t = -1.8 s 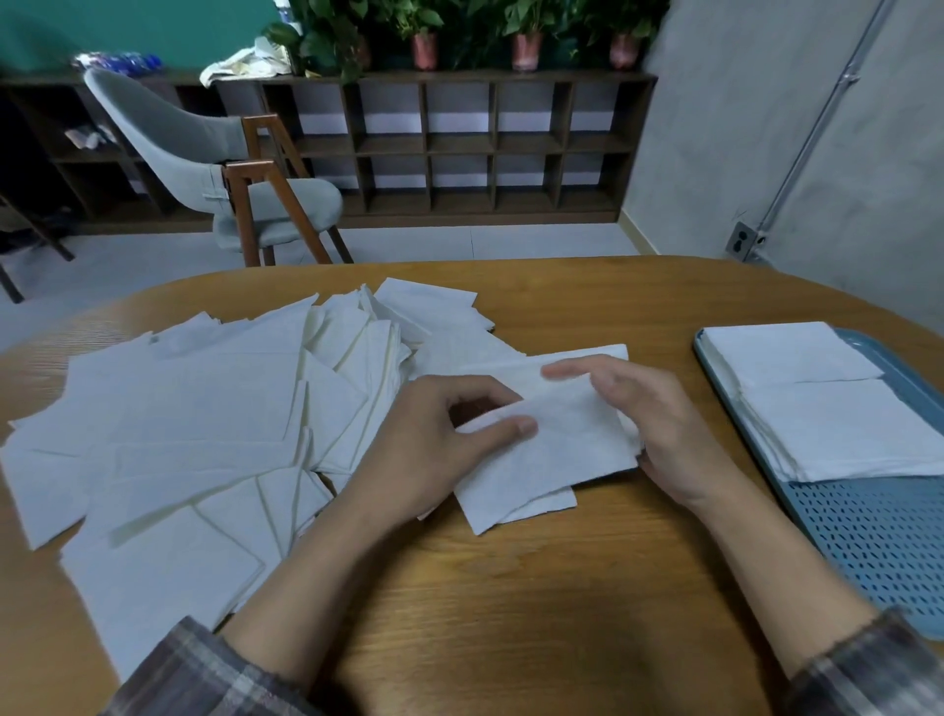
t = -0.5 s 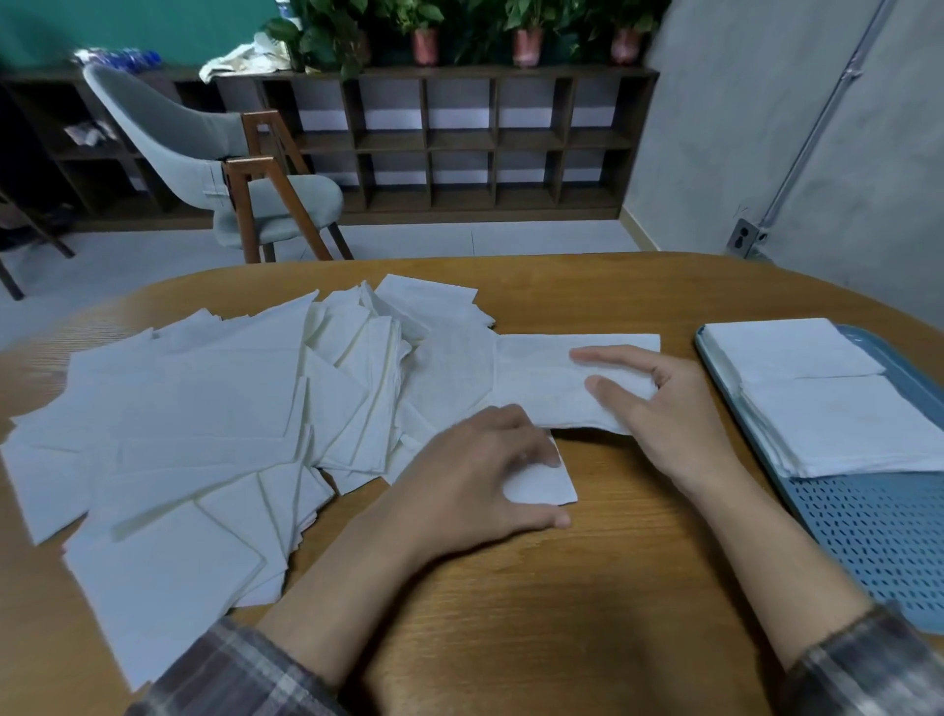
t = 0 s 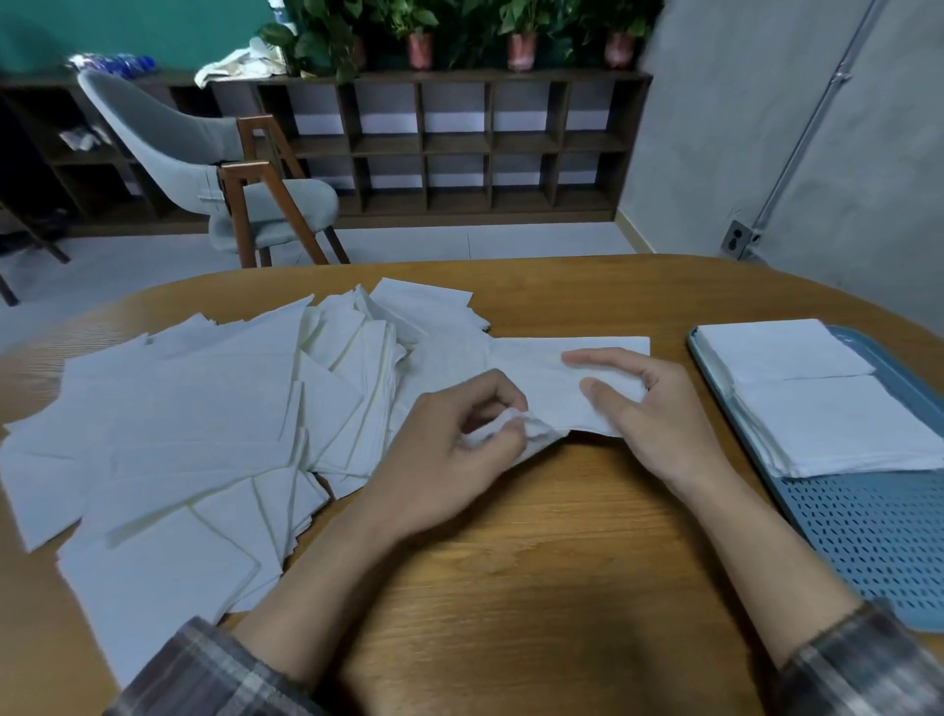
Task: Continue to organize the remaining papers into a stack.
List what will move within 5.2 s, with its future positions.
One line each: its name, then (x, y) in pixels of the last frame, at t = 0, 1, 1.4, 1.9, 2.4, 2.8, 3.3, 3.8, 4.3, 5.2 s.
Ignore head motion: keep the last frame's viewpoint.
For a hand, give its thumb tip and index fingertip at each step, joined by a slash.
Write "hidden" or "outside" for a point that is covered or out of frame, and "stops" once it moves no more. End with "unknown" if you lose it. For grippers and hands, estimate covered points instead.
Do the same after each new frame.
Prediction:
stack of white paper napkins: (568, 384) (534, 409) (553, 404) (547, 400) (616, 361) (617, 349) (533, 403) (532, 406) (531, 396) (578, 360)
white paper napkin: (516, 434) (531, 410) (551, 403) hidden hidden hidden hidden hidden hidden hidden
white paper napkin: hidden hidden hidden hidden (477, 377) (533, 408) (527, 409) (529, 409) hidden hidden
left hand: (519, 420)/(521, 431) (488, 378)/(502, 378) (463, 355)/(472, 344) (497, 403)/(489, 348) (463, 407)/(468, 413) (500, 421)/(509, 431) (481, 365)/(494, 379) (483, 365)/(485, 367) (499, 377)/(485, 341) (504, 406)/(519, 383)
right hand: (587, 380)/(563, 356) (550, 391)/(563, 314) (571, 379)/(591, 294) (572, 396)/(551, 374) (634, 360)/(616, 334) (639, 352)/(619, 326) (557, 383)/(542, 381) (559, 378)/(558, 325) (559, 401)/(543, 377) (591, 354)/(560, 351)

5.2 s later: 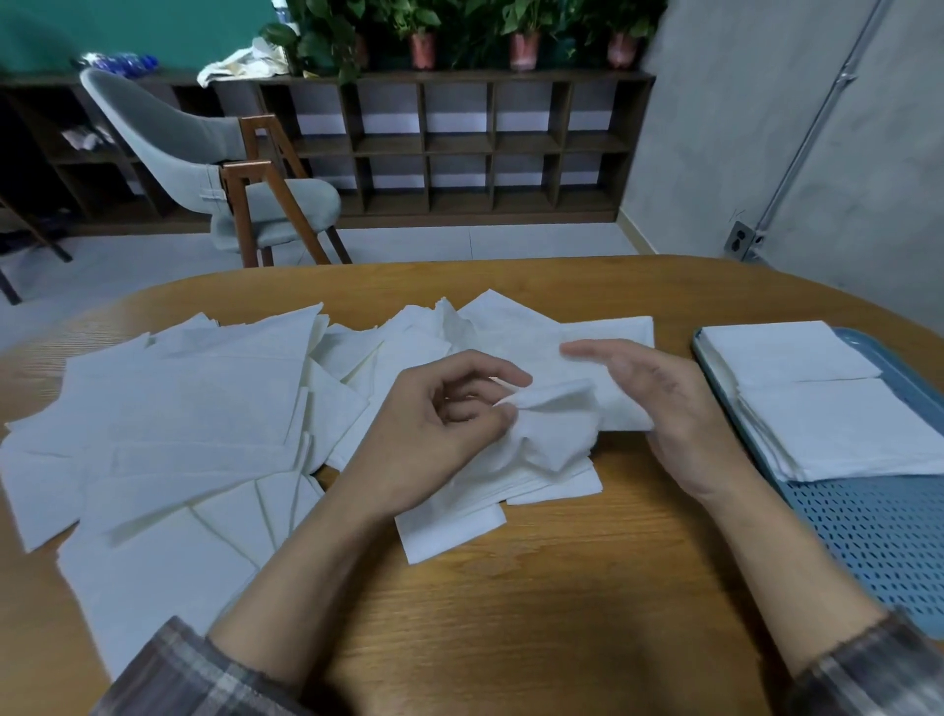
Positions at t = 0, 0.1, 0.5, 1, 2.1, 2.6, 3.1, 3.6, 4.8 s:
stack of white paper napkins: (583, 362) (564, 366) (539, 399) (533, 408) (598, 361) (584, 366) (565, 372) (535, 413) (573, 372)
white paper napkin: (531, 431) (536, 435) (524, 407) (533, 408) hidden hidden hidden hidden hidden
white paper napkin: hidden hidden hidden hidden (527, 444) (532, 440) (537, 435) (532, 423) hidden
left hand: (508, 408)/(523, 385) (512, 410)/(524, 381) (493, 392)/(488, 356) (509, 394)/(498, 365) (538, 486)/(534, 389) (523, 442)/(523, 444) (527, 398)/(527, 388) (515, 392)/(502, 356) (548, 484)/(543, 463)
right hand: (597, 356)/(564, 353) (556, 402)/(542, 383) (568, 387)/(554, 359) (557, 400)/(549, 345) (611, 365)/(605, 331) (610, 365)/(594, 336) (555, 398)/(545, 395) (554, 404)/(551, 328) (591, 377)/(585, 333)

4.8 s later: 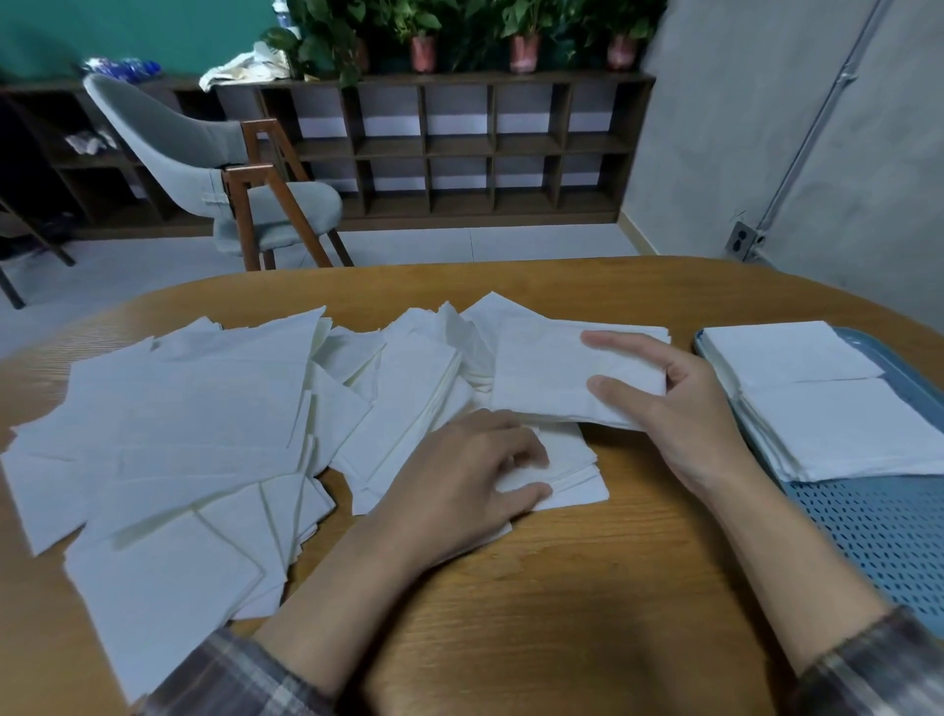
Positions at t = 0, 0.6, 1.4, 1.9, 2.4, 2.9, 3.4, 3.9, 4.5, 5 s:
stack of white paper napkins: (575, 373) (572, 376) (568, 377) (576, 365) (606, 366) (557, 358) (547, 365) (537, 405) (546, 396) (570, 378)
white paper napkin: (543, 450) (538, 448) (535, 452) (537, 437) (538, 417) (557, 431) (544, 429) (534, 408) hidden hidden
left hand: (551, 485)/(545, 464) (530, 469)/(532, 468) (523, 471)/(529, 475) (512, 423)/(519, 438) (498, 358)/(505, 368) (458, 327)/(519, 402) (495, 385)/(506, 374) (495, 384)/(505, 378) (514, 369)/(491, 321) (539, 431)/(518, 363)
right hand: (593, 378)/(586, 335) (591, 380)/(578, 341) (587, 384)/(574, 345) (602, 374)/(584, 338) (557, 410)/(553, 379) (588, 386)/(580, 370) (601, 360)/(555, 370) (567, 385)/(558, 340) (574, 374)/(599, 291) (593, 374)/(580, 347)

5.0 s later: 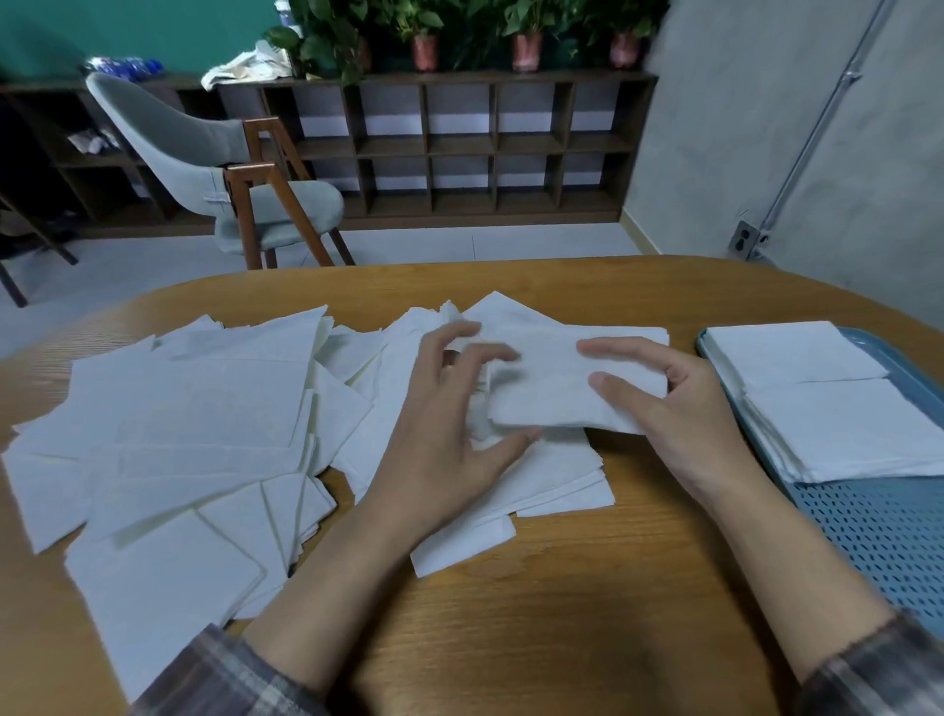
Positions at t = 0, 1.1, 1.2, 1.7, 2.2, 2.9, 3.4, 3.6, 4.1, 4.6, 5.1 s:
stack of white paper napkins: (572, 378) (574, 364) (561, 378) (536, 420) (542, 412) (560, 387) (571, 381) (567, 382) (549, 374) (534, 420) (550, 404)
white paper napkin: (534, 469) (557, 425) (558, 424) (532, 430) (541, 417) hidden hidden hidden hidden hidden hidden
white paper napkin: hidden hidden hidden hidden hidden (541, 469) (541, 469) (544, 459) (546, 442) (531, 435) (553, 410)
left hand: (541, 431)/(520, 363) (512, 405)/(512, 420) (519, 393)/(516, 402) (519, 393)/(504, 369) (523, 386)/(498, 345) (529, 415)/(504, 341) (553, 484)/(549, 470) (547, 479)/(549, 478) (523, 402)/(532, 402) (516, 395)/(504, 361) (506, 357)/(496, 329)
right hand: (596, 374)/(582, 347) (609, 354)/(577, 352) (598, 356)/(562, 371) (551, 406)/(547, 329) (563, 395)/(576, 305) (582, 390)/(573, 354) (590, 380)/(581, 347) (595, 383)/(577, 349) (603, 362)/(561, 365) (549, 409)/(546, 330) (577, 380)/(608, 285)

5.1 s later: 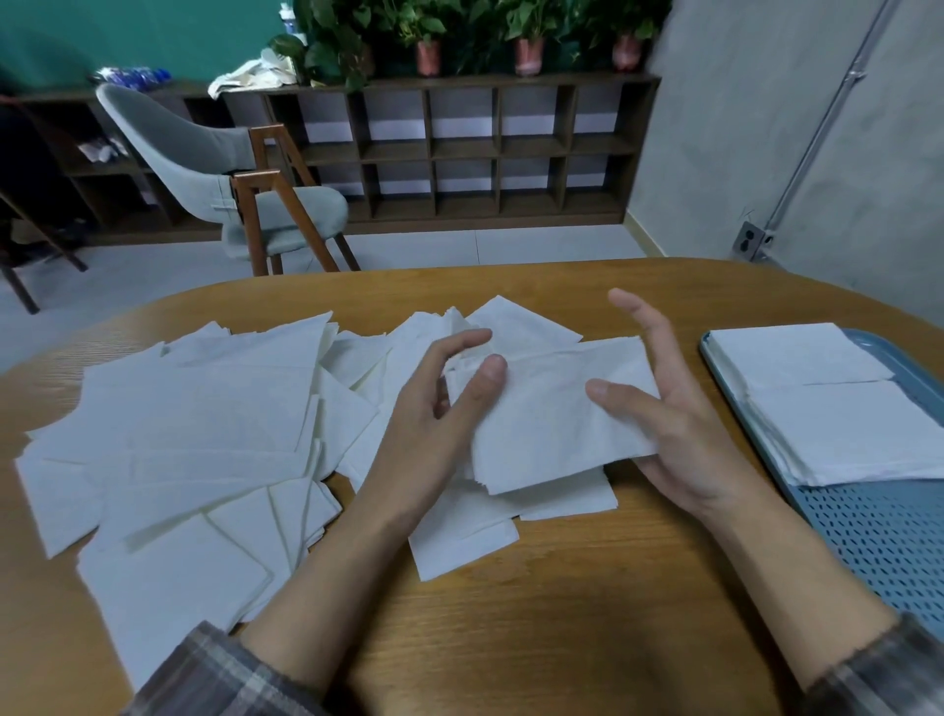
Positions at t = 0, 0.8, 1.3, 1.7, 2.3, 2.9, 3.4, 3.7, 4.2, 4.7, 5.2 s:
stack of white paper napkins: (552, 409) (573, 383) (572, 384) (566, 377) (533, 428) (535, 397) (559, 391) (563, 388) (561, 378) (538, 416) (546, 410)
white paper napkin: hidden (553, 466) (543, 459) (535, 450) (530, 435) hidden hidden hidden hidden hidden hidden
white paper napkin: hidden hidden hidden hidden hidden (524, 487) (524, 487) (548, 462) (531, 454) (538, 421) hidden
left hand: (508, 363)/(498, 335) (561, 497)/(551, 480) (536, 456)/(543, 467) (521, 402)/(533, 403) (515, 400)/(501, 368) (505, 389)/(471, 330) (566, 501)/(554, 475) (552, 468)/(552, 477) (528, 409)/(530, 391) (519, 401)/(505, 363) (518, 384)/(474, 304)
right hand: (578, 384)/(609, 290) (596, 384)/(583, 357) (597, 386)/(579, 360) (558, 400)/(546, 397) (553, 403)/(557, 335) (574, 412)/(552, 367) (579, 394)/(566, 364) (592, 388)/(573, 357) (568, 398)/(554, 389) (573, 383)/(556, 338) (581, 375)/(592, 306)

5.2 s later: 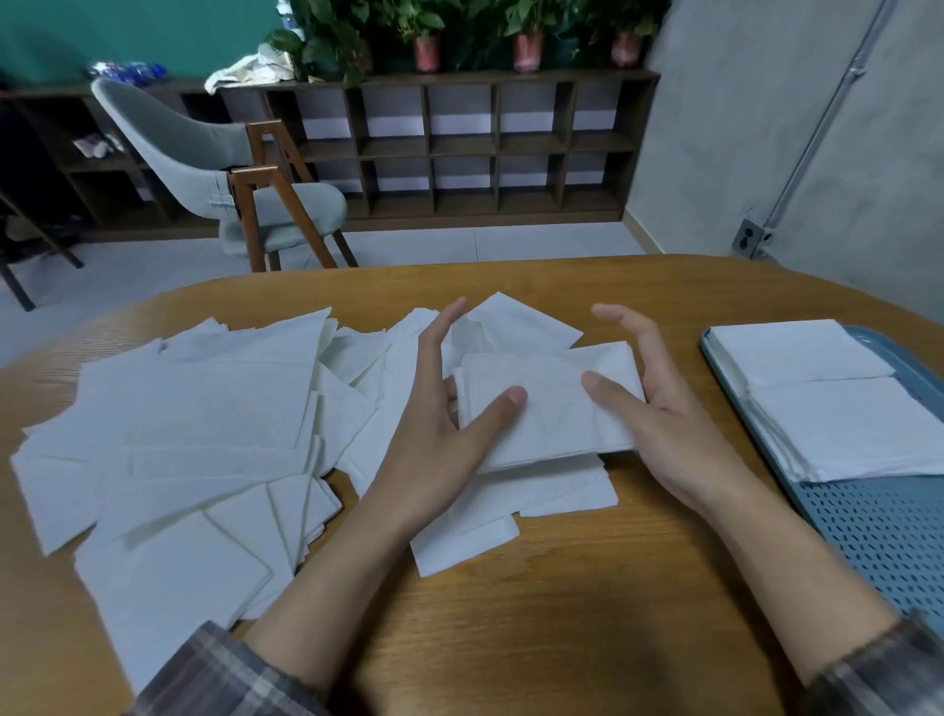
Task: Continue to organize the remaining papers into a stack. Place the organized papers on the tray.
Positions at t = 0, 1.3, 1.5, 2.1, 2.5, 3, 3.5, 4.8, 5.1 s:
stack of white paper napkins: (549, 406) (772, 470) (891, 502) (942, 533) (933, 529) (890, 521) stops
left hand: (520, 380)/(476, 299) (720, 475)/(712, 417) (849, 514)/(844, 461) (893, 523)/(882, 476) (896, 516)/(870, 456) (892, 526)/(837, 433) (804, 497)/(771, 410) (497, 461)/(489, 435) (479, 418)/(476, 409)
right hand: (584, 371)/(595, 301) (801, 482)/(806, 414) (920, 507)/(932, 444) outside outside (896, 487)/(881, 418) (850, 462)/(836, 387) (540, 437)/(536, 428) (552, 397)/(558, 378)

